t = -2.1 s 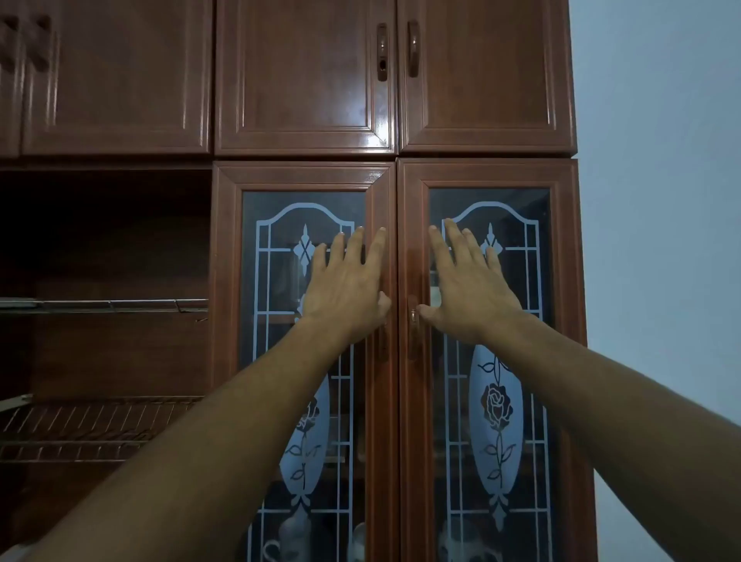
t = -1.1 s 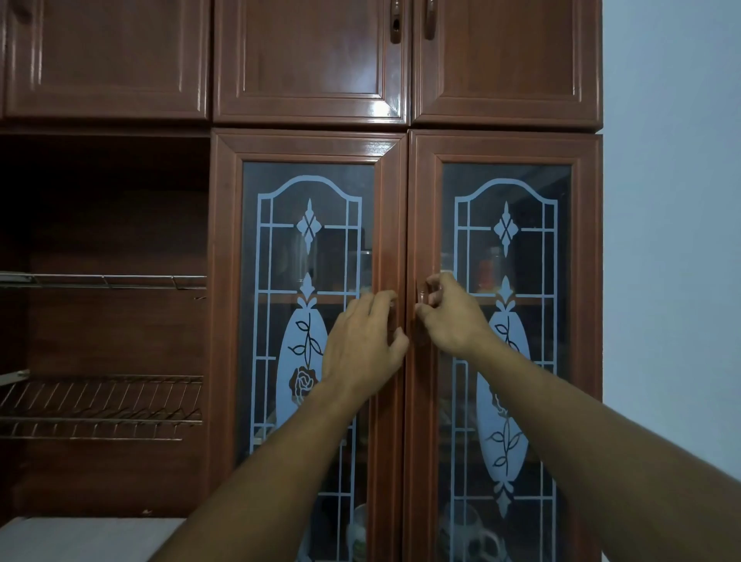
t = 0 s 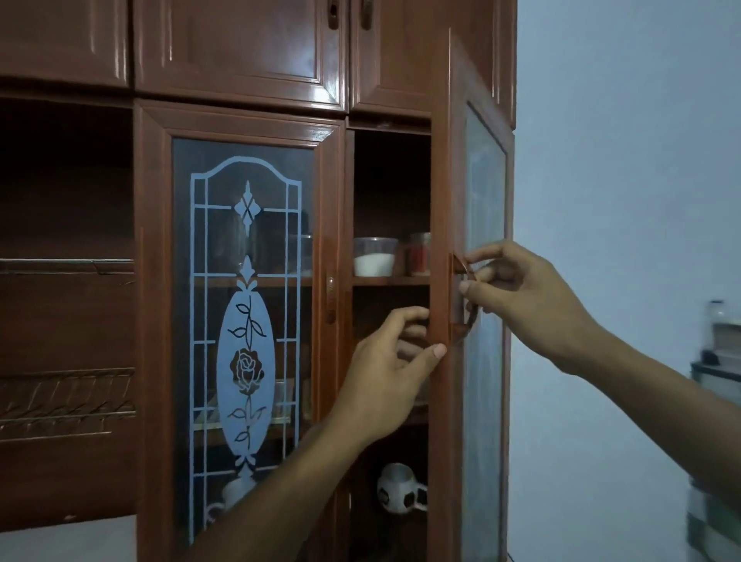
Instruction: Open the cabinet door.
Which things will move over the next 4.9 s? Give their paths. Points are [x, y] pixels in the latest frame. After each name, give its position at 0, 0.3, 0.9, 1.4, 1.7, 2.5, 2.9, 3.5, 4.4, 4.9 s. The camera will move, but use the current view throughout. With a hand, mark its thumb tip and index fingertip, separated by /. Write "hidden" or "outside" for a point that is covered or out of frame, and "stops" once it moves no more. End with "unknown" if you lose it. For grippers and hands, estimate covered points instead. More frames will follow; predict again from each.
wood-framed glass cabinet door with rose pattern: [482, 371] [518, 386] [586, 375] [593, 368] [589, 364] [581, 362] stops
wood-framed glass cabinet door with rose pattern: [245, 353] [245, 353] [245, 353] [245, 353] [245, 353] [245, 353] [245, 353] [245, 353] [254, 365] [239, 381]
left hand: [440, 345]/[439, 311] [526, 359]/[513, 318] [699, 376]/[663, 328] [728, 384]/[709, 338] [729, 383]/[708, 337] [618, 354]/[608, 311] [462, 334]/[455, 296] [343, 307]/[329, 283] [342, 288]/[335, 291] [321, 296]/[314, 300]
right hand: [458, 280]/[460, 260] [542, 283]/[539, 263] [695, 283]/[674, 264] [732, 284]/[718, 274] [734, 283]/[720, 277] [680, 287]/[685, 255] [500, 319]/[500, 293] [355, 331]/[358, 310] [345, 340]/[353, 319] [329, 357]/[336, 335]

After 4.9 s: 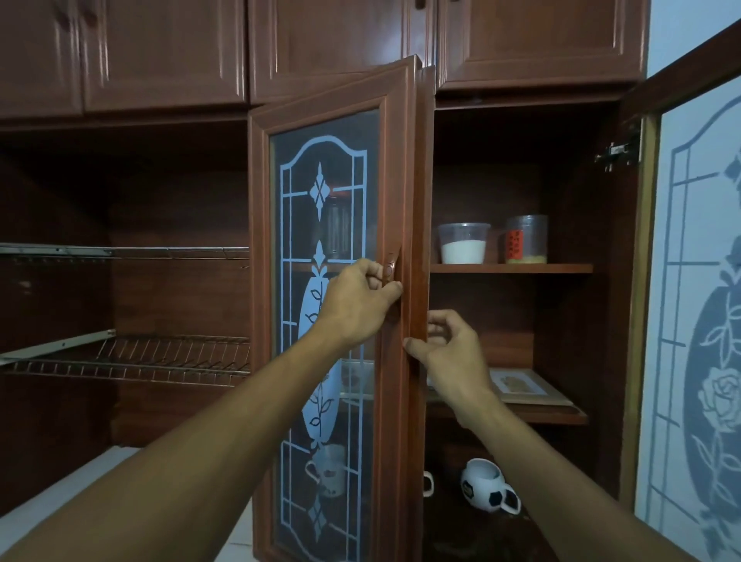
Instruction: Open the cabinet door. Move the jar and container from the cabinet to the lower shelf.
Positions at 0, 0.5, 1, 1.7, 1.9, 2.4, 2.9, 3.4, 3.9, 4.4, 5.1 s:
wood-framed glass cabinet door with rose pattern: [324, 353] [296, 361] [238, 359] [180, 352] stops
left hand: [397, 280]/[391, 283] [335, 288]/[332, 290] [212, 295]/[218, 290] [60, 293]/[84, 292] [41, 301]/[71, 290] [34, 295]/[69, 285] outside/[6, 238] [248, 305]/[253, 242] [320, 283]/[314, 231] [346, 257]/[336, 211] [357, 217]/[345, 182]
right hand: [405, 339]/[412, 319] [366, 340]/[372, 344] [230, 368]/[244, 342] [25, 360]/[84, 330] outside/[62, 328] outside/[61, 327] [136, 318]/[163, 272] [271, 316]/[288, 253] [338, 297]/[351, 235] [381, 263]/[393, 212] [383, 239]/[404, 211]

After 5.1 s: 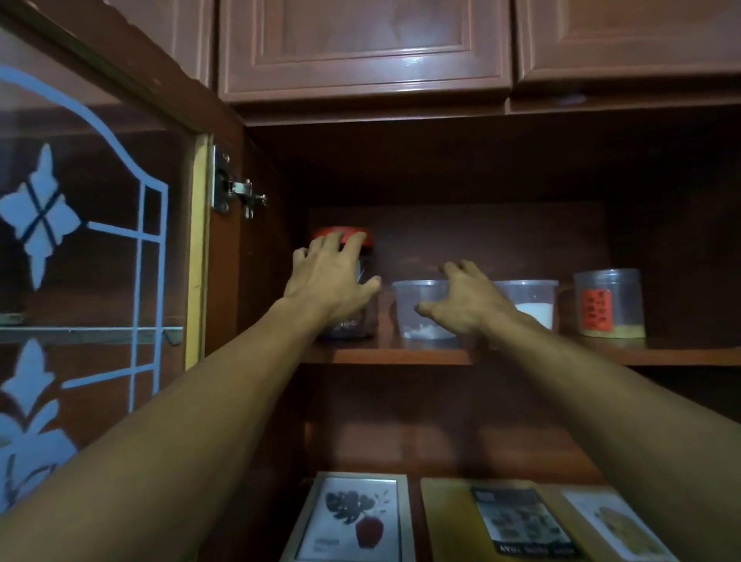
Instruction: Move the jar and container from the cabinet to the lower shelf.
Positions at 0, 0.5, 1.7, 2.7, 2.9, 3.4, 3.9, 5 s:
large clear jar with red lid: [345, 290] [345, 290] [339, 276] [360, 240] [348, 238] [278, 234] outside hidden
nearly empty clear plastic tub: [420, 309] [420, 309] [421, 308] [474, 272] [480, 276] [517, 314] [622, 487] hidden
left hand: [379, 273]/[359, 223] [374, 233]/[343, 202] [370, 231]/[322, 231] [386, 178]/[315, 177] [384, 171]/[310, 169] [387, 137]/[291, 150] [418, 257]/[305, 237] unknown
right hand: [416, 305]/[441, 262] [406, 290]/[443, 266] [401, 292]/[438, 284] [446, 250]/[476, 251] [448, 250]/[483, 253] [480, 277]/[532, 272] [566, 438]/[598, 396] unknown

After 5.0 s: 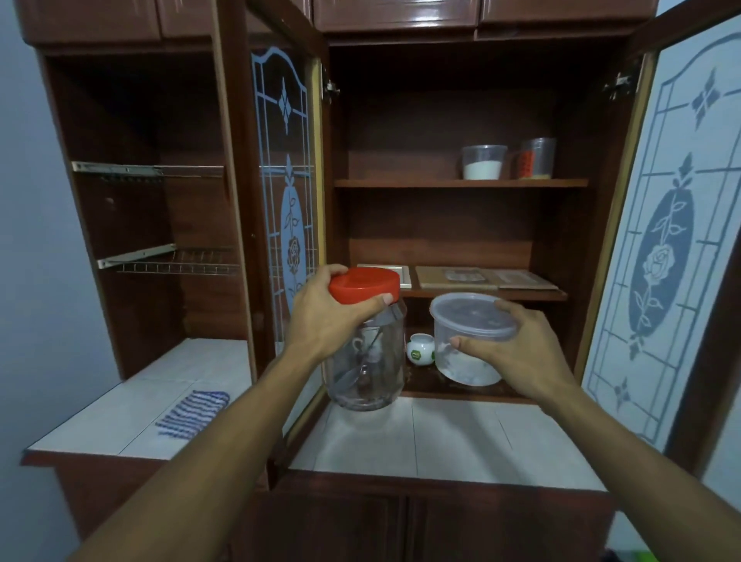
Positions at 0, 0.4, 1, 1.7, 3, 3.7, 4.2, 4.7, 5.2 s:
large clear jar with red lid: [365, 341] [334, 381] [204, 441] outside [113, 339] [169, 329] [188, 330] [191, 335] [191, 336]
nearly empty clear plastic tub: [472, 337] [451, 381] [349, 425] [118, 420] [180, 347] [223, 332] [233, 336] [237, 343] [237, 344]
left hand: [390, 294]/[344, 261] [357, 338]/[313, 294] [199, 397]/[169, 331] outside [107, 310]/[95, 288] [166, 306]/[153, 292] [187, 310]/[175, 295] [191, 321]/[177, 303] [191, 324]/[176, 305]
right hand: [448, 344]/[483, 300] [426, 390]/[465, 340] [322, 447]/[370, 373] [61, 440]/[169, 368] [157, 351]/[206, 326] [209, 336]/[241, 318] [219, 340]/[249, 325] [222, 350]/[252, 334] [221, 353]/[252, 336]

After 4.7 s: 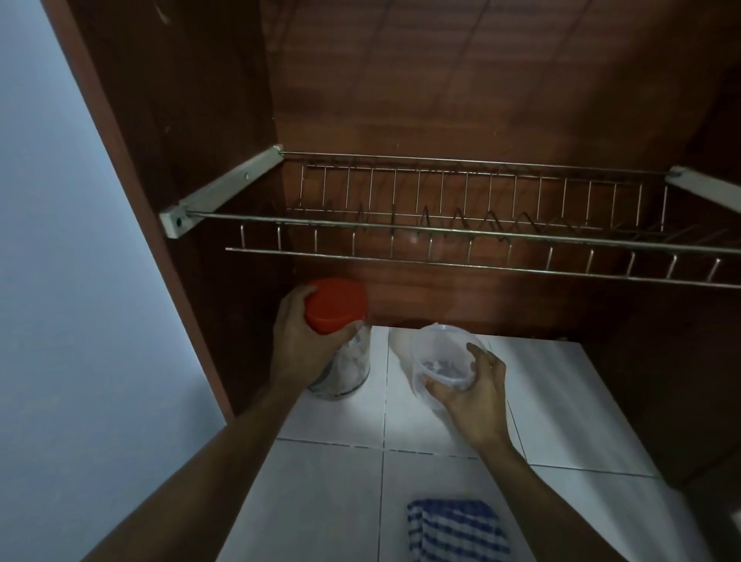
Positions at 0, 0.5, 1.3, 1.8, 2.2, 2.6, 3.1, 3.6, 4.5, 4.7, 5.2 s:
left hand: [359, 325]/[314, 281] [359, 331]/[312, 284] [351, 334]/[306, 281] [375, 370]/[351, 307] [431, 450]/[420, 360] outside/[480, 483] outside unknown
right hand: [422, 381]/[464, 342] [419, 385]/[466, 346] [432, 384]/[484, 328] [431, 402]/[476, 323] [471, 464]/[505, 363] outside/[591, 502] outside unknown

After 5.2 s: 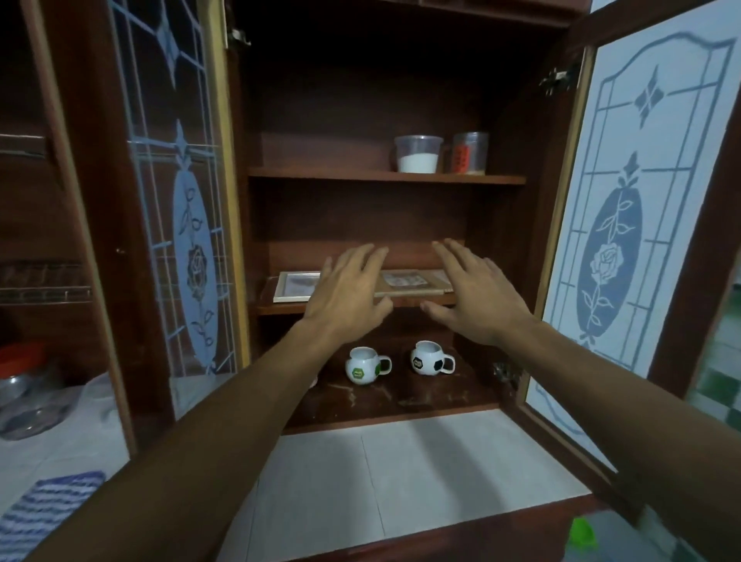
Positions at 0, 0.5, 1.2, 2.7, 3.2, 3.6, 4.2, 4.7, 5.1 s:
plastic tub of white powder: [418, 154] [418, 154] [418, 154] [420, 156] [420, 157] [421, 144] [427, 122] [420, 129] [417, 151]
small clear jar with red label: [469, 153] [469, 153] [469, 153] [468, 160] [466, 159] [470, 151] [482, 133] [499, 140] [513, 178]
left hand: [387, 295]/[382, 242] [424, 200]/[417, 159] [433, 145]/[426, 114] [440, 143]/[415, 145] [440, 142]/[413, 150] [439, 129]/[413, 133] [457, 106]/[420, 114] [449, 107]/[410, 116] [457, 125]/[406, 134]
right hand: [420, 300]/[436, 236] [447, 212]/[461, 160] [457, 147]/[467, 108] [452, 145]/[482, 123] [451, 144]/[479, 128] [456, 136]/[482, 120] [469, 116]/[497, 100] [483, 118]/[518, 102] [495, 154]/[534, 137]

